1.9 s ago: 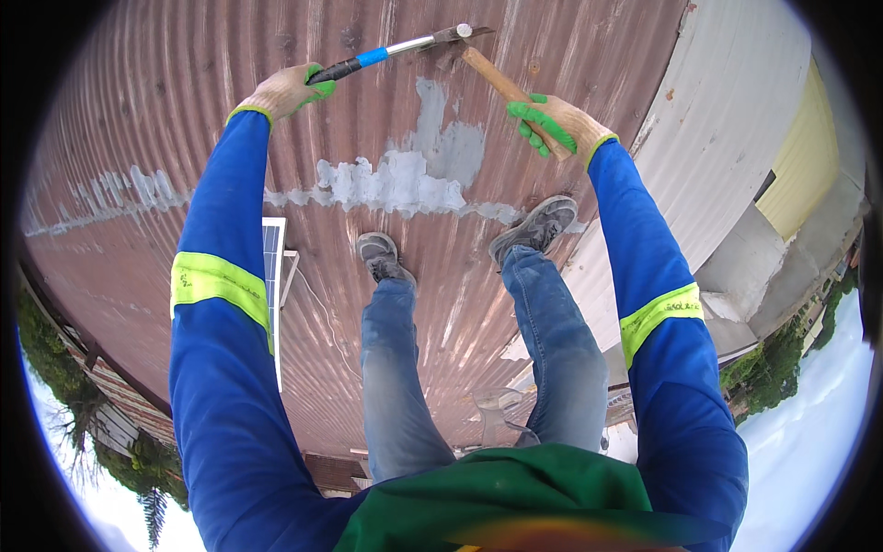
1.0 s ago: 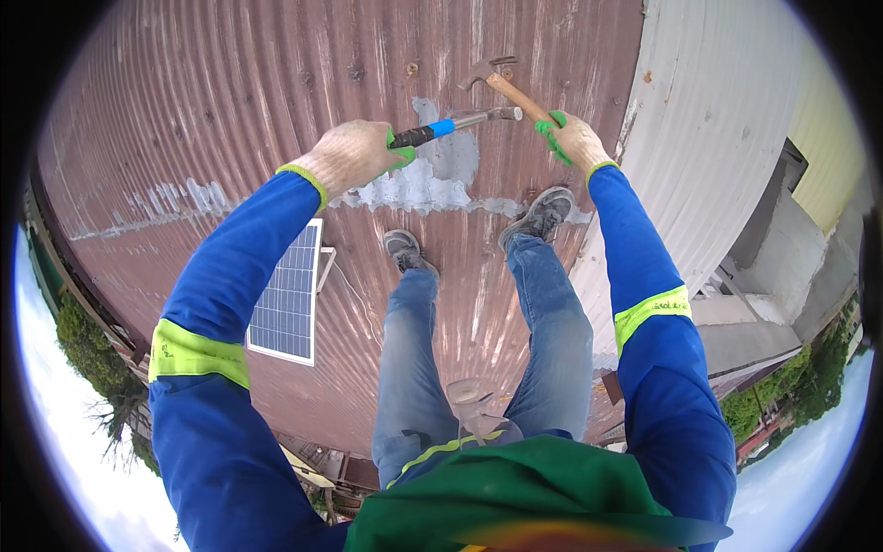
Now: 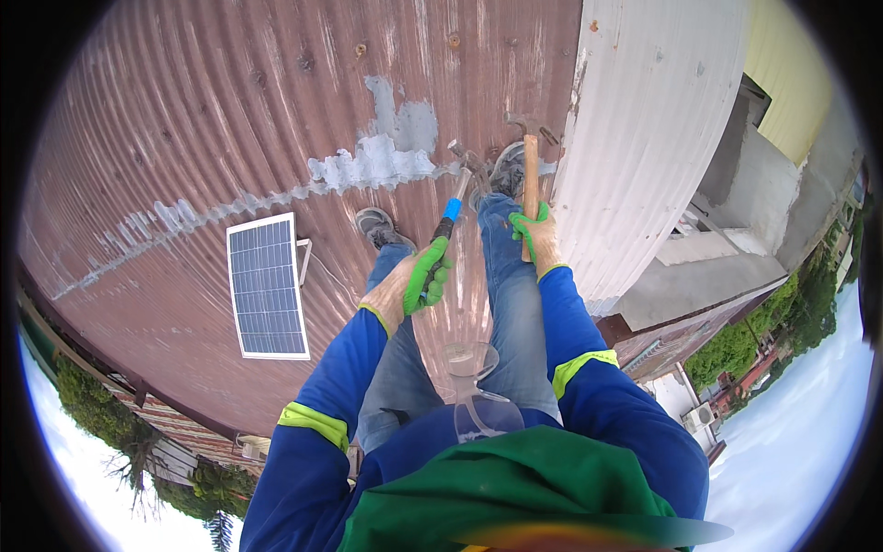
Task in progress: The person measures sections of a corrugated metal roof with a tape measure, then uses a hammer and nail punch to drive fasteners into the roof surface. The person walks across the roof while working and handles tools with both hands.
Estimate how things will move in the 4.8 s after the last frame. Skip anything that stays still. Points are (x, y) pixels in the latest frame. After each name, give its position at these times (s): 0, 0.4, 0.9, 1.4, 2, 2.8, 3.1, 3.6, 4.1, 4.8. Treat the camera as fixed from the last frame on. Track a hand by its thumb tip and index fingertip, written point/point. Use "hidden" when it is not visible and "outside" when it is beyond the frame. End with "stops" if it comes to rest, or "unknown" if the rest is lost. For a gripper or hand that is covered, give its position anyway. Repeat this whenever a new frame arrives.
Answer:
steel claw hammer with blue and black grip: (453, 207) (342, 243) (281, 333) (303, 324) (292, 303) (208, 218) (277, 93) (307, 92) (306, 96) (302, 65)
claw hammer with wooden handle: (531, 177) (535, 151) (546, 234) (514, 153) (487, 138) (479, 121) (489, 132) (467, 132) (323, 49) (390, 97)
left hand: (441, 241)/(446, 266) (342, 275)/(352, 293) (287, 348)/(293, 364) (305, 353)/(315, 367) (298, 331)/(303, 341) (220, 254)/(229, 262) (285, 132)/(285, 138) (312, 131)/(305, 132) (311, 135)/(303, 136) (276, 100)/(278, 95)
right hand: (512, 210)/(523, 202) (521, 184)/(530, 176) (535, 266)/(544, 246) (505, 183)/(518, 164) (490, 174)/(502, 147) (483, 145)/(490, 126) (485, 162)/(490, 154) (463, 172)/(478, 149) (334, 90)/(355, 64) (379, 140)/(391, 136)

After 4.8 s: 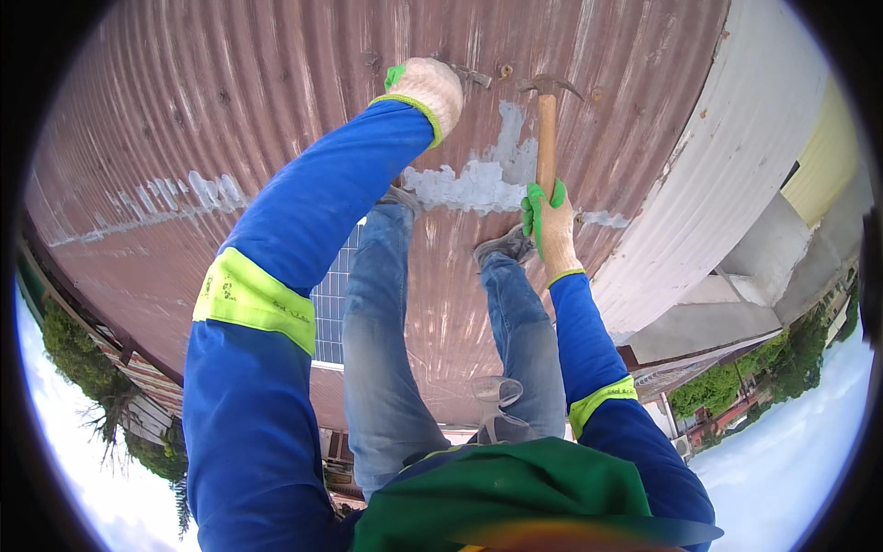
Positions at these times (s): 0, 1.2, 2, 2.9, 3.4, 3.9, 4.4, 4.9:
steel claw hammer with blue and black grip: (462, 73) (549, 205) (586, 193) (369, 94) (363, 94) (367, 95) stops
claw hammer with wooden handle: (546, 145) (598, 236) (630, 273) (498, 111) (437, 62) (403, 43) (393, 37) (399, 34)
left hand: (421, 104)/(418, 96) (518, 249)/(514, 252) (582, 250)/(569, 248) (385, 134)/(373, 135) (386, 133)/(372, 136) (387, 132)/(372, 137) (395, 131)/(380, 137) (395, 134)/(381, 141)
right hand: (529, 188)/(535, 183) (581, 273)/(585, 263) (608, 313)/(614, 302) (495, 164)/(504, 152) (438, 103)/(456, 82) (417, 71)/(437, 59) (411, 67)/(426, 41) (397, 60)/(418, 41)

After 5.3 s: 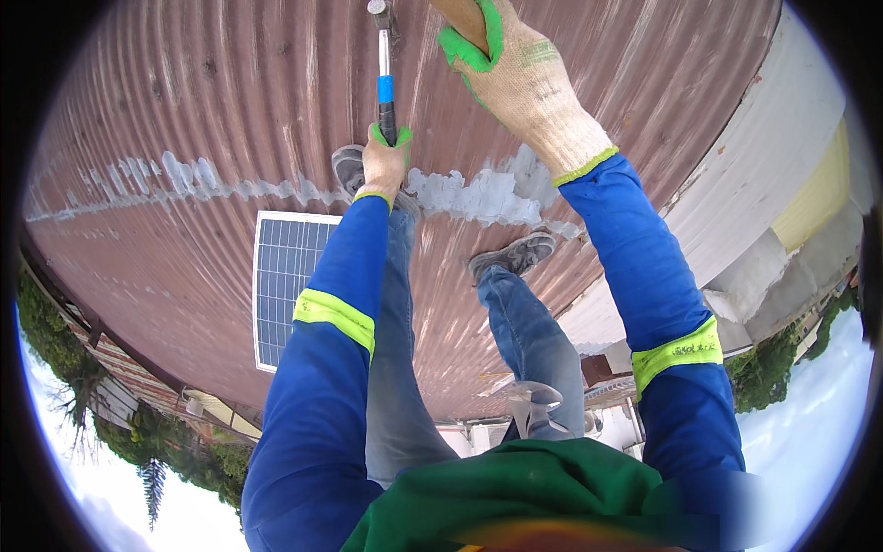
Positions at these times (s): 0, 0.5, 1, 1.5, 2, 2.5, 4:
steel claw hammer with blue and black grip: (385, 81) (383, 80) (379, 77) (380, 79) (373, 80) (365, 80) (335, 61)
claw hammer with wooden handle: (464, 18) (446, 30) (460, 15) (482, 14) (448, 9) (473, 25) (469, 53)
left hand: (408, 130)/(389, 136) (403, 131)/(384, 137) (401, 133)/(380, 138) (400, 134)/(378, 137) (383, 132)/(361, 134) (366, 138)/(345, 139) (286, 96)/(279, 88)
right hand: (454, 49)/(479, 31) (459, 68)/(482, 52) (472, 57)/(497, 43) (469, 32)/(494, 30) (460, 50)/(489, 38) (471, 62)/(495, 52) (501, 82)/(513, 75)

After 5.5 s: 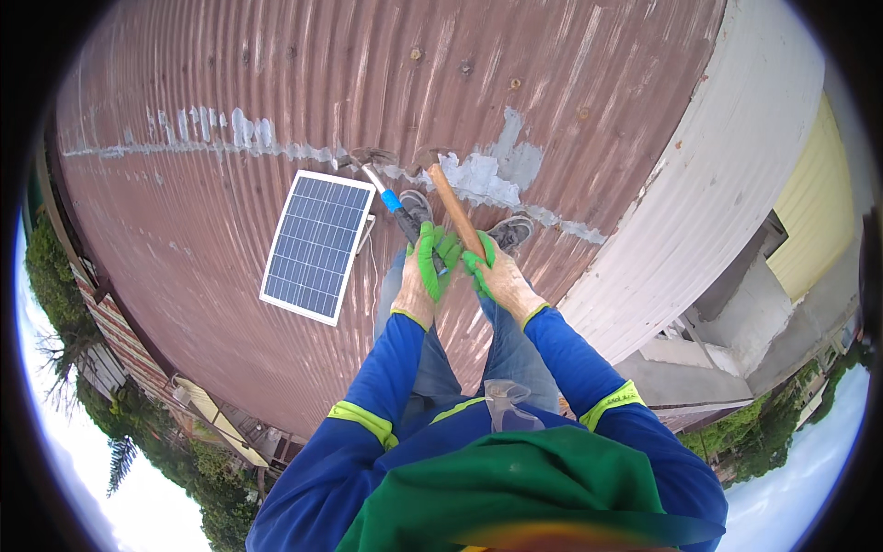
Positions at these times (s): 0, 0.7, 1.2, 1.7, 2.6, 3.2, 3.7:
steel claw hammer with blue and black grip: (392, 201) (379, 209) (385, 199) (395, 210) (322, 278) (329, 279) (339, 300)
claw hammer with wooden handle: (455, 210) (407, 233) (415, 230) (429, 240) (477, 109) (470, 99) (465, 93)
left hand: (423, 229)/(434, 233) (402, 229)/(412, 228) (406, 219)/(420, 221) (428, 233)/(430, 235) (336, 304)/(337, 311) (337, 312)/(337, 315) (347, 333)/(348, 337)
right hand: (466, 258)/(471, 236) (421, 134)/(415, 122) (560, 221)/(554, 212) (431, 284)/(438, 270) (490, 136)/(493, 117) (480, 115)/(485, 110) (474, 109)/(478, 105)

